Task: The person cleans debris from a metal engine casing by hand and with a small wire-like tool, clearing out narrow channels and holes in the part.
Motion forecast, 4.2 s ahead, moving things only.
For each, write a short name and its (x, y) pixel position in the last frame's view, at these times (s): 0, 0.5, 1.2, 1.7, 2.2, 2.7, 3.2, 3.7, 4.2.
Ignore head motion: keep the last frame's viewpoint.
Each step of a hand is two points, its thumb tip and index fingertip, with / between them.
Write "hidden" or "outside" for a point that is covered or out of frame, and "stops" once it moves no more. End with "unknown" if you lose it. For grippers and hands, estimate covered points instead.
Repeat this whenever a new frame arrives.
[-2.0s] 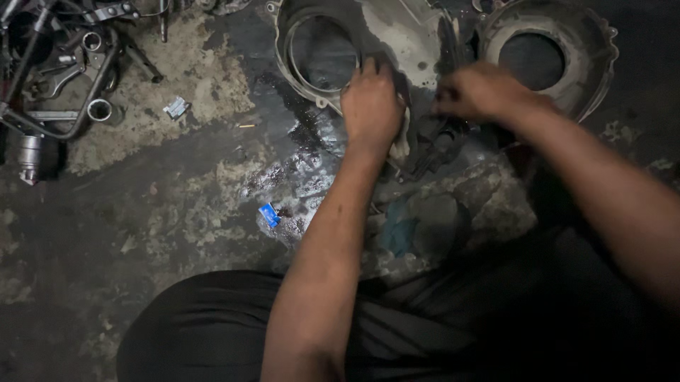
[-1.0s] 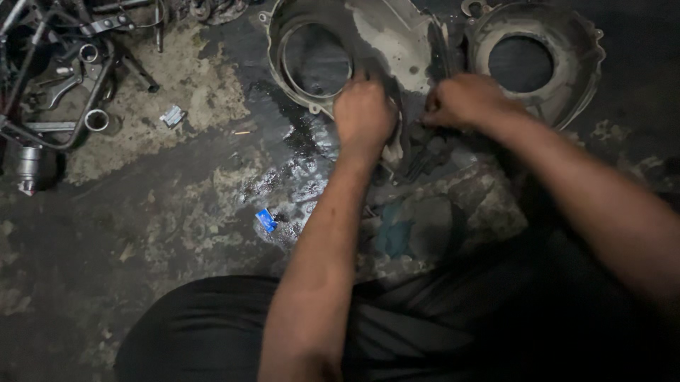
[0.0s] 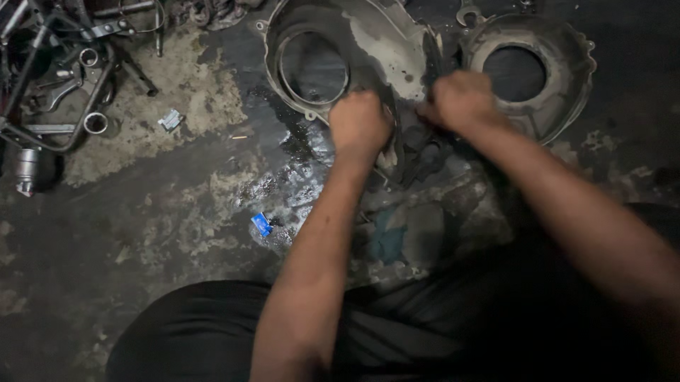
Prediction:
small wire-like metal tool: hidden (423, 94) (434, 101) (443, 98) (450, 96) (452, 90) (454, 84) (452, 100) hidden
right hand: (420, 112)/(441, 102) (436, 95)/(445, 86) (430, 117)/(454, 107) (441, 117)/(450, 89) (428, 112)/(457, 95) (429, 86)/(458, 95) (472, 83)/(474, 74) (469, 100)/(457, 80) (460, 114)/(455, 109)

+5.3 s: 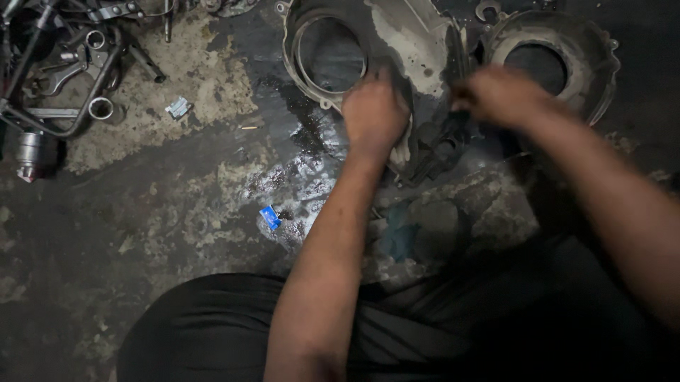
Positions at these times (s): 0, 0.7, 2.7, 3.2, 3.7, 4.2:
large grey engine casing: (385, 58) (368, 45) outside (346, 2) (362, 87) (362, 87)
left hand: (394, 92)/(387, 79) (297, 44)/(280, 59) (420, 12)/outside outside (277, 54)/(282, 58) (288, 73)/(284, 67)
right hand: (461, 107)/(455, 102) (537, 1)/outside outside outside outside (442, 131)/(431, 122)

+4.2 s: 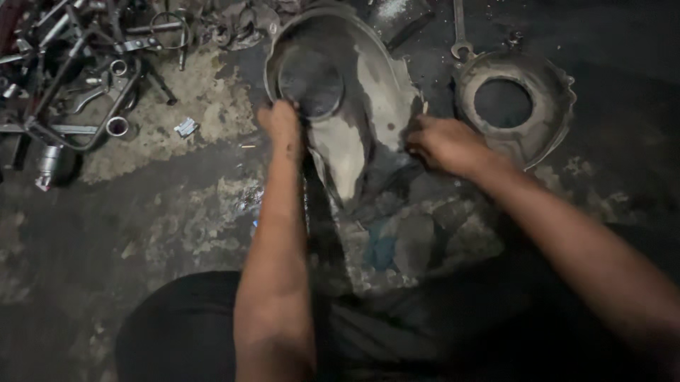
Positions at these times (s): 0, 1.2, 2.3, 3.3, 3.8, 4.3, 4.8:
large grey engine casing: (351, 111) (354, 112) (403, 83) (398, 82) (394, 84) (390, 86) (386, 88)
left hand: (283, 98)/(280, 92) (373, 168)/(329, 108) (350, 128)/(338, 108) (360, 118)/(346, 89) (351, 115)/(340, 90) (344, 116)/(334, 94) (339, 121)/(327, 99)
right hand: (418, 150)/(408, 141) (424, 146)/(411, 130) (466, 148)/(454, 131) (435, 153)/(438, 142) (438, 151)/(441, 142) (428, 158)/(430, 143) (447, 151)/(457, 147)

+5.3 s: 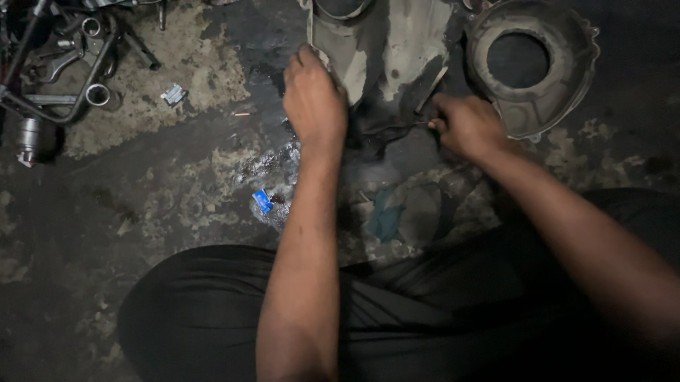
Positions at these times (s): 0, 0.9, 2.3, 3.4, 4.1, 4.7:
large grey engine casing: (377, 46) (353, 44) (373, 48) (379, 41) (366, 37) (361, 45)
left hand: (326, 83)/(309, 53) (305, 83)/(289, 65) (324, 90)/(307, 61) (330, 88)/(311, 58) (323, 70)/(317, 56) (322, 81)/(309, 65)
right hand: (434, 123)/(435, 110) (431, 116)/(440, 117) (425, 137)/(426, 124) (438, 115)/(444, 107) (422, 127)/(423, 106) (433, 130)/(438, 92)

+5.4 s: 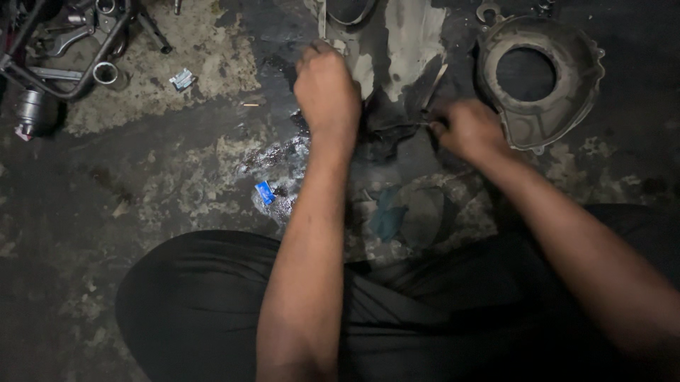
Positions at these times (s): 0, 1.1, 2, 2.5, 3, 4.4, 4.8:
small wire-like metal tool: (423, 124) (424, 121) hidden hidden hidden (409, 139) (438, 95)
right hand: (435, 128)/(436, 116) (433, 131)/(430, 112) (436, 127)/(428, 109) (429, 138)/(427, 126) (427, 135)/(426, 122) (416, 140)/(414, 143) (454, 97)/(450, 96)

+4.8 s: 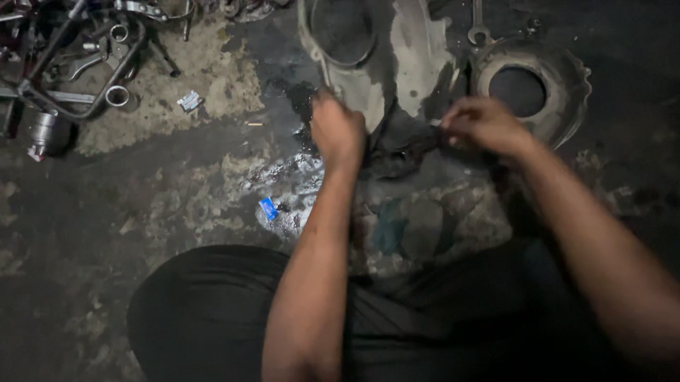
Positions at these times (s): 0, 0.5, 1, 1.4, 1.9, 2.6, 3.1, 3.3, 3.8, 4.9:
large grey engine casing: (385, 72) (377, 12) (390, 12) (426, 35) (402, 104) (404, 111) stops
small wire-like metal tool: (436, 123) (513, 46) (528, 46) (501, 66) (486, 76) (455, 137) (436, 165) (430, 175) (425, 179) (423, 181)
left hand: (344, 112)/(328, 91) (333, 73)/(336, 9) (347, 77)/(372, 24) (360, 87)/(361, 36) (345, 117)/(334, 108) (364, 138)/(320, 93) stops
right hand: (451, 125)/(447, 124) (521, 60)/(525, 62) (532, 64)/(535, 61) (504, 74)/(508, 75) (490, 88)/(493, 83) (463, 138)/(455, 127) (444, 167)/(437, 162) (441, 167)/(432, 160) (439, 172)/(432, 168) (437, 175)/(427, 170)

